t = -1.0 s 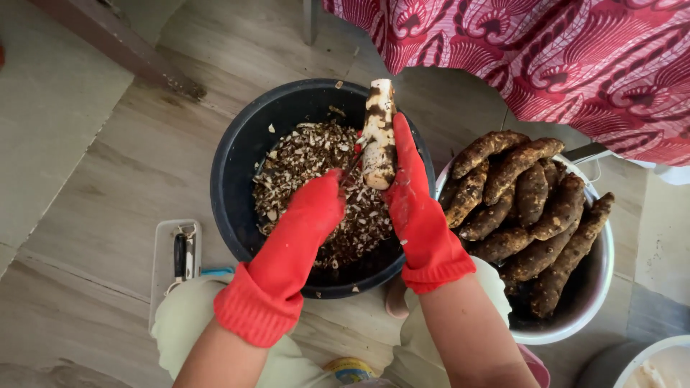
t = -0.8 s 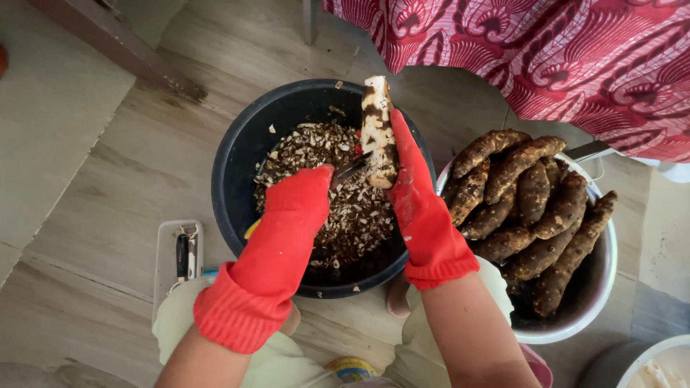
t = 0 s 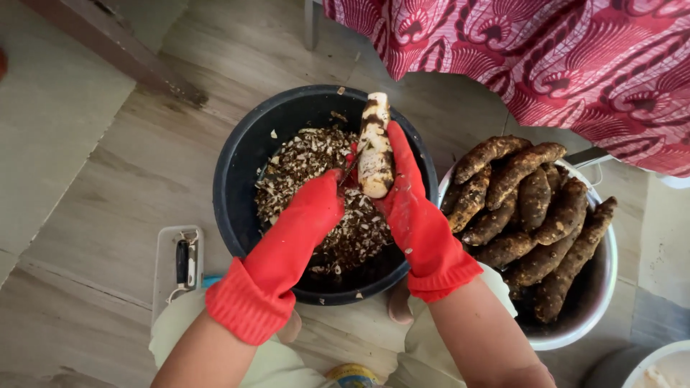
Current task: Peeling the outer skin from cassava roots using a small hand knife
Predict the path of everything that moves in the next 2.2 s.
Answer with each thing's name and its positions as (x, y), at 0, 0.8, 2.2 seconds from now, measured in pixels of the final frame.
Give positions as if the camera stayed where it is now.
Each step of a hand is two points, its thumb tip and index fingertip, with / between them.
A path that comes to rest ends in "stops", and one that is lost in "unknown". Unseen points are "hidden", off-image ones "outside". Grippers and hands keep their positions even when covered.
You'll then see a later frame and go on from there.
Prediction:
left hand: (340, 198)/(338, 170) (329, 225)/(331, 199) (347, 183)/(350, 166)
right hand: (374, 168)/(387, 125) (393, 119)/(377, 127) (391, 147)/(403, 122)

